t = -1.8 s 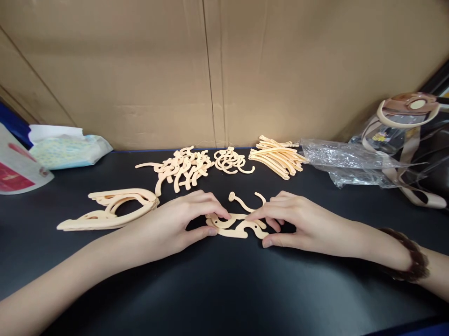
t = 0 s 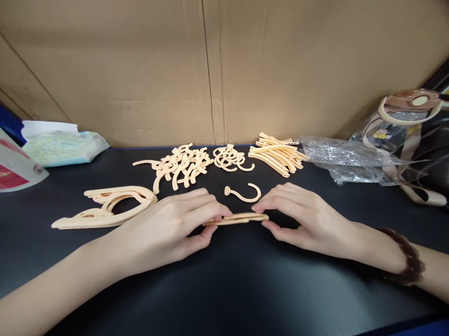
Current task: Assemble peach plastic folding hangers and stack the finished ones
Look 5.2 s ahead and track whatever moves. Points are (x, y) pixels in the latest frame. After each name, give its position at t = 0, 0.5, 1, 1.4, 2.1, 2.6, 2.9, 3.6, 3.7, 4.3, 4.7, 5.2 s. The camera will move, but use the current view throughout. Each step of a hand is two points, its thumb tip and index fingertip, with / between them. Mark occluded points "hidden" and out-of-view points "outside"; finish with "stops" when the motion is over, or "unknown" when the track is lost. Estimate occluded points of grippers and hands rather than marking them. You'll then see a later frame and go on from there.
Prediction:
peach plastic hanger hook: (245, 199) (245, 199) (249, 206) (254, 209) (250, 252) (276, 191) (277, 186) (274, 190) (281, 185) (278, 190) (286, 187) (280, 195)
peach curved hanger arm: hidden hidden hidden (265, 194) (255, 216) (264, 227) (261, 205) (257, 219) (243, 232) (213, 193) (215, 189) (173, 210)
peach curved hanger arm: hidden hidden hidden (274, 192) (261, 213) (270, 219) (253, 214) stops
peach notched hanger extension: (239, 220) (237, 220) (237, 221) (236, 224) (215, 275) (232, 271) stops
peach notched hanger extension: (240, 216) (233, 209) (224, 216) (220, 226) (216, 224) stops
left hand: (212, 223)/(227, 223) (215, 221)/(228, 209) (219, 227)/(233, 210) (221, 234)/(233, 227) (221, 229)/(240, 235) (232, 235)/(246, 207) (222, 216)/(235, 212) (224, 211)/(229, 206) (218, 201)/(225, 198) (186, 159)/(185, 186) (215, 198)/(201, 196) (225, 245)/(223, 261)
right hand: (265, 222)/(253, 215) (271, 190)/(266, 181) (276, 175)/(273, 169) (269, 224)/(286, 229) (259, 253)/(254, 240) (284, 188)/(298, 214) (286, 167)/(260, 180) (274, 177)/(259, 182) (278, 173)/(265, 180) (278, 179)/(262, 186) (279, 180)/(267, 175) (281, 194)/(277, 188)

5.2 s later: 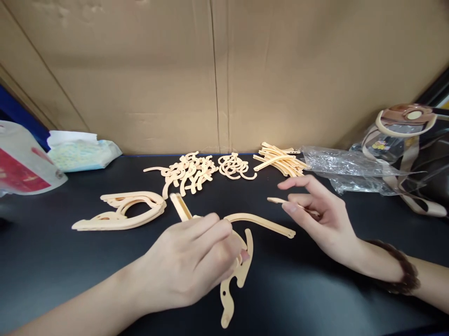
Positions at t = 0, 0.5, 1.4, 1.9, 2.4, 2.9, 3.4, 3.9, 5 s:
peach plastic hanger hook: (282, 202) (282, 193) (272, 229) (270, 236) (276, 256) (272, 249) (269, 250) (266, 252) (278, 210)
peach curved hanger arm: (184, 213) (170, 215) (182, 220) (180, 220) (175, 219) (178, 222) (184, 224) (185, 222) (168, 238)
left hand: (231, 246)/(229, 261) (225, 230)/(223, 237) (261, 266)/(226, 265) (254, 257)/(225, 264) (249, 256)/(218, 257) (254, 267)/(220, 270) (256, 270)/(226, 273) (244, 258)/(223, 267) (247, 235)/(233, 235)
right hand: (282, 200)/(279, 195) (285, 197)/(280, 218) (261, 244)/(264, 245) (258, 257)/(264, 258) (261, 280)/(251, 270) (260, 264)/(259, 265) (258, 272)/(262, 271) (254, 265)/(268, 269) (265, 235)/(278, 247)

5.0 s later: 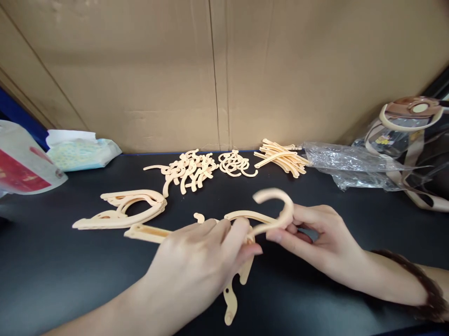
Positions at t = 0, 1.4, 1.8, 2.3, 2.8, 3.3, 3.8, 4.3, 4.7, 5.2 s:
peach plastic hanger hook: (281, 207) (238, 191) (224, 189) (230, 188) (235, 194) (227, 188) (247, 147) (266, 130) (284, 143) (297, 170)
peach curved hanger arm: (168, 237) (201, 258) (196, 259) (197, 253) (197, 257) (191, 261) (224, 205) (229, 189) (246, 204) (255, 228)
peach curved hanger arm: (259, 217) (267, 223) (265, 228) (264, 221) (265, 220) (264, 222) (273, 190) (276, 181) (295, 186) (321, 211)
left hand: (249, 233)/(235, 233) (238, 211)/(251, 216) (240, 219)/(240, 222) (236, 206)/(248, 213) (238, 218)/(247, 215) (240, 222)/(249, 215) (231, 210)/(235, 188) (218, 199)/(225, 186) (227, 216)/(243, 199) (240, 234)/(261, 219)
right hand: (267, 233)/(280, 245) (270, 221)/(278, 225) (268, 222)/(276, 227) (265, 220)/(275, 221) (266, 220)/(272, 218) (264, 221)/(274, 223) (275, 186)/(279, 200) (283, 178)/(281, 184) (281, 218)/(266, 208) (272, 224)/(260, 215)

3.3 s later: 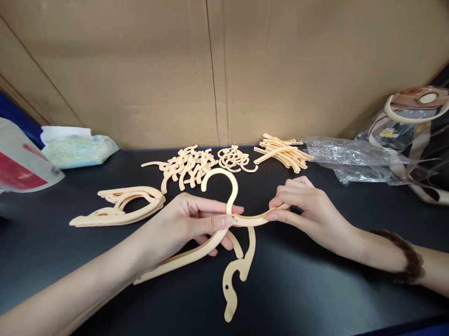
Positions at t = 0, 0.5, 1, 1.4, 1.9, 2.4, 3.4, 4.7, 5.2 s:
peach plastic hanger hook: (227, 184) (247, 141) (267, 122) (285, 135) (299, 164) (313, 158) (340, 158) (337, 161) (333, 161)
peach curved hanger arm: (189, 258) (223, 201) (228, 185) (246, 200) (255, 224) (265, 192) (269, 185) (268, 189) (265, 192)
peach curved hanger arm: (265, 217) (274, 185) (277, 176) (298, 180) (325, 206) (362, 221) stops
peach notched hanger extension: (229, 235) (229, 235) (229, 235) (229, 235) (229, 235) (220, 227) (239, 210) (214, 208) (207, 184)
left hand: (240, 218)/(250, 210) (230, 206)/(235, 184) (217, 195)/(225, 181) (226, 212)/(243, 195) (240, 230)/(261, 214) (201, 227)/(228, 197) (219, 208)/(240, 200) (222, 195)/(222, 181) (210, 180)/(219, 197)
right hand: (265, 216)/(275, 218) (276, 181)/(280, 195) (284, 173)/(283, 178) (282, 214)/(267, 204) (273, 219)/(261, 211) (276, 196)/(270, 190) (278, 190)/(268, 182) (274, 195)/(266, 187) (271, 199)/(265, 191)

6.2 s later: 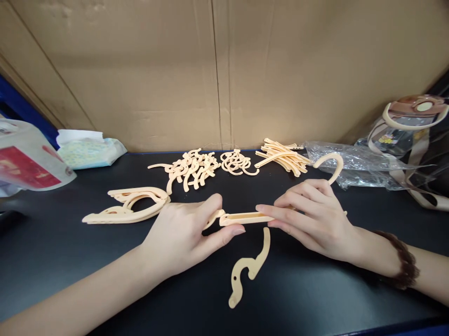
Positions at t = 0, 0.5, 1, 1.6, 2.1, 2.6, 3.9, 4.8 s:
peach plastic hanger hook: (335, 165) (330, 165) (332, 163) (325, 165) (327, 166) (306, 169) (294, 151) (281, 155)
peach curved hanger arm: (255, 217) (256, 219) (256, 219) (255, 222) (254, 226) (252, 225) (264, 203) (262, 213)
peach curved hanger arm: (344, 214) (345, 216) (345, 214) (346, 217) (345, 218) (344, 220) (324, 168) (298, 184)
peach notched hanger extension: (213, 219) (213, 219) (214, 220) (214, 224) (214, 229) (214, 229) (215, 216) (239, 189)
left hand: (239, 227)/(212, 226) (240, 226)/(211, 227) (245, 230)/(214, 230) (245, 234)/(205, 236) (248, 244)/(203, 242) (242, 237)/(203, 235) (214, 213)/(223, 212) (247, 257)/(248, 205)
right hand: (272, 216)/(258, 207) (271, 217)/(258, 208) (272, 218)/(260, 209) (272, 222)/(260, 212) (275, 227)/(261, 217) (271, 226)/(259, 215) (284, 188)/(284, 168) (278, 183)/(281, 160)

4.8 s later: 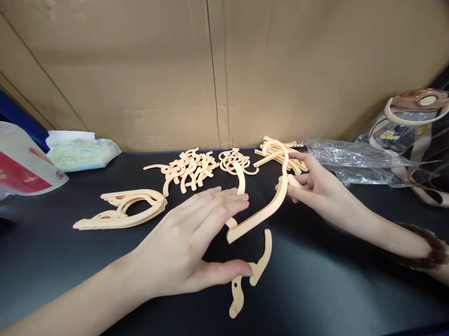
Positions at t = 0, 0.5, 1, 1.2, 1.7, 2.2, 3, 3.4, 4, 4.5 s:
peach plastic hanger hook: (281, 153) (268, 156) (248, 181) (239, 200) (245, 188) (207, 197) (111, 225) (66, 203) (41, 285) (51, 209)
peach curved hanger arm: (263, 215) (249, 211) (226, 215) (221, 230) (202, 224) (173, 236) (157, 329) (134, 311) (140, 329) (115, 319)
peach curved hanger arm: (300, 184) (290, 191) (289, 210) (285, 223) (286, 221) (263, 220) (219, 253) (191, 221) (178, 241) (191, 237)
peach notched hanger extension: (253, 271) (253, 271) (253, 271) (253, 271) (253, 271) (253, 271) (253, 271) (253, 271) (253, 251) (277, 213)
peach notched hanger extension: (238, 191) (228, 212) (200, 193) (198, 199) (178, 201) (151, 204) hidden hidden hidden hidden
left hand: (248, 264)/(248, 208) (221, 223)/(260, 218) (216, 193)/(197, 146) (205, 188)/(184, 145) (226, 213)/(225, 176) (240, 224)/(240, 217) (247, 243)/(254, 225) (216, 212)/(236, 179) (218, 200)/(222, 186) (226, 210)/(247, 217)
right hand: (279, 184)/(282, 159) (279, 192)/(277, 175) (272, 219)/(260, 206) (270, 240)/(254, 228) (269, 234)/(253, 219) (268, 222)/(258, 211) (267, 239)/(268, 181) (265, 291)/(239, 252) (270, 236)/(267, 244) (282, 204)/(281, 211)

